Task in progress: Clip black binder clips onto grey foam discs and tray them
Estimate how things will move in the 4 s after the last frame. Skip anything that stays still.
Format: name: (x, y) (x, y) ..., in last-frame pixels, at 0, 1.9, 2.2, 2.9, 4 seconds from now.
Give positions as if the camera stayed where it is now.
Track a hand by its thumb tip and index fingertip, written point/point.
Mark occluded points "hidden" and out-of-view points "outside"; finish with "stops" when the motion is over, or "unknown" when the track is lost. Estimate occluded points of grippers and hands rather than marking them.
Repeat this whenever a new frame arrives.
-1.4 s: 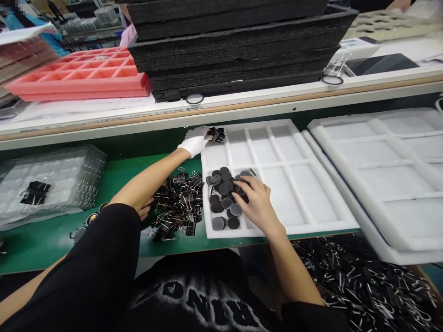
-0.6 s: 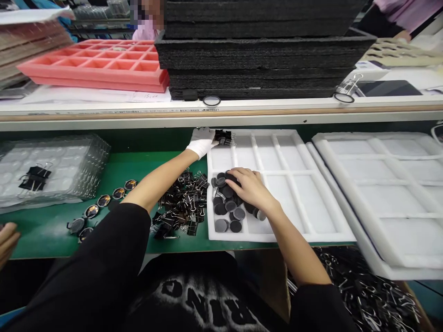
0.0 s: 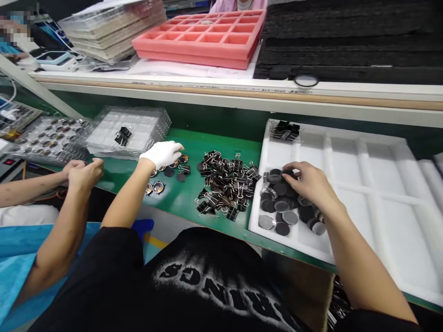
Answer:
grey foam disc: (287, 172) (233, 186) (238, 190) (250, 199) (241, 194)
right hand: (284, 174)/(282, 169) (234, 197)/(227, 191) (254, 219)/(242, 217) (254, 220)/(246, 221) (236, 200)/(238, 190)

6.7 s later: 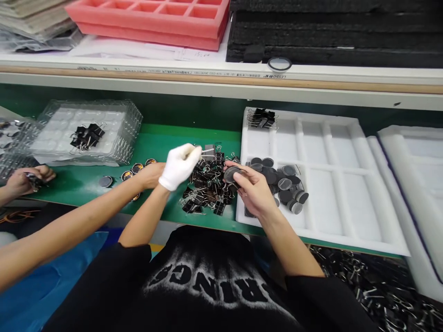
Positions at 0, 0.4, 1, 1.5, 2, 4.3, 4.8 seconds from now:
grey foam disc: (232, 175) (231, 188) (247, 182) (250, 190) (260, 178) hidden hidden
round black watch case: (232, 178) (231, 191) (247, 186) (250, 193) (260, 181) hidden hidden
black binder clip: (208, 152) (219, 177) (227, 192) (232, 199) (246, 180) hidden hidden
grey foam disc: hidden hidden hidden hidden hidden (248, 179) (216, 172)
left hand: (201, 149)/(198, 162) (217, 187)/(206, 188) (217, 197)/(202, 200) (221, 204)/(206, 205) (248, 176)/(238, 194) (129, 186)/(131, 190) (176, 161)/(170, 142)
right hand: (232, 174)/(229, 168) (230, 191)/(224, 184) (244, 188)/(239, 182) (245, 196)/(237, 191) (259, 184)/(251, 182) (248, 182)/(243, 176) (216, 172)/(215, 165)

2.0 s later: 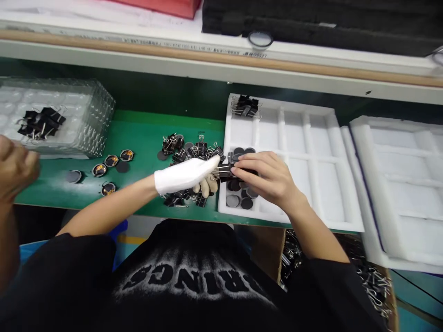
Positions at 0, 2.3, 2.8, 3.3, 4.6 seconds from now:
grey foam disc: hidden (227, 170) (195, 164) (200, 169) (216, 163)
round black watch case: hidden hidden (146, 145) (198, 173) (215, 167)
left hand: (226, 167)/(216, 186) (100, 182)/(104, 185) (153, 153)/(146, 132) (199, 176)/(203, 151) (203, 171)/(203, 145)
right hand: (238, 175)/(229, 174) (227, 174)/(222, 167) (194, 164)/(194, 156) (200, 171)/(198, 161) (215, 164)/(212, 159)

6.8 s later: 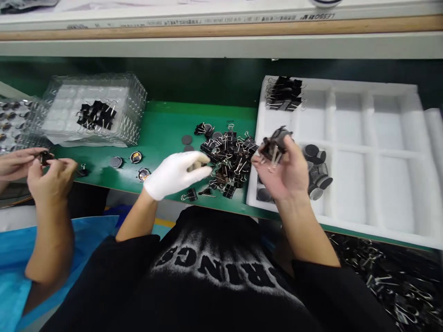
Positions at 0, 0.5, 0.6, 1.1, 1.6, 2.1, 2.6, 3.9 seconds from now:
grey foam disc: (280, 136) (227, 181) (221, 188) (240, 187) (248, 174) (263, 169) hidden hidden
round black watch case: (279, 140) (227, 185) (221, 191) (240, 190) (248, 177) (263, 172) (290, 103) hidden
black binder clip: hidden (193, 181) (210, 175) (228, 176) (232, 181) (246, 169) hidden hidden
left hand: (209, 170)/(208, 165) (188, 182)/(186, 196) (200, 181)/(200, 193) (224, 191)/(208, 194) (219, 187)/(202, 191) (242, 163)/(230, 184) (280, 107)/(276, 101) (165, 177)/(158, 173)
right hand: (280, 135)/(269, 136) (223, 183)/(221, 174) (216, 192)/(215, 182) (234, 195)/(233, 184) (244, 186)/(236, 176) (256, 174)/(250, 168) (301, 117)/(304, 107) (283, 135)/(289, 137)

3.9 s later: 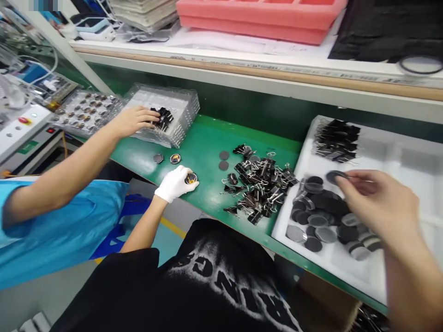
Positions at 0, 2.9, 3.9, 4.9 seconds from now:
grey foam disc: (337, 177) (276, 190) (273, 187) (270, 183)
round black watch case: (191, 178) (276, 194) (274, 190) (269, 186)
black binder clip: hidden hidden (253, 161) (254, 186)
right hand: (334, 176)/(340, 180) (273, 192)/(271, 184) (277, 187)/(275, 177) (271, 182)/(274, 179)

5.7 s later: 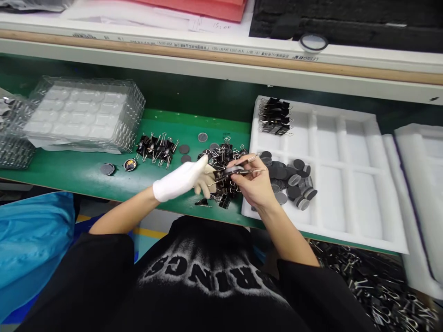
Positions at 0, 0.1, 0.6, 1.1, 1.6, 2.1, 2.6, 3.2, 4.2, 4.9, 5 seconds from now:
grey foam disc: (234, 169) (237, 171) (276, 136) hidden hidden hidden hidden hidden hidden hidden hidden
round black watch case: (234, 172) (237, 174) (275, 140) (274, 130) (273, 135) (273, 135) (273, 135) (273, 135) hidden hidden hidden
black binder clip: (244, 170) (249, 169) (282, 140) hidden hidden hidden hidden hidden hidden hidden hidden
black binder clip: (221, 173) (223, 174) (266, 136) hidden hidden hidden hidden hidden hidden hidden hidden
watch case clamped with binder clips: hidden hidden hidden hidden hidden (166, 153) (172, 152) (193, 152) (280, 132) (272, 139) (272, 140)
left hand: (216, 164)/(214, 184) (224, 160)/(221, 182) (264, 141)/(265, 129) (264, 138)/(259, 126) (183, 120)/(183, 112) (170, 162)/(160, 165) (169, 167)/(166, 174) (174, 159)/(178, 155) (270, 135)/(263, 131) (257, 145)/(252, 140) (249, 145)/(244, 139)
right hand: (229, 174)/(237, 163) (235, 179)/(242, 159) (283, 144)/(282, 134) (281, 137)/(279, 129) (279, 147)/(275, 138) (199, 170)/(196, 167) (182, 153)/(172, 147) (200, 146)/(207, 140) (287, 139)/(290, 132) (284, 146)/(285, 140) (284, 147)/(285, 138)

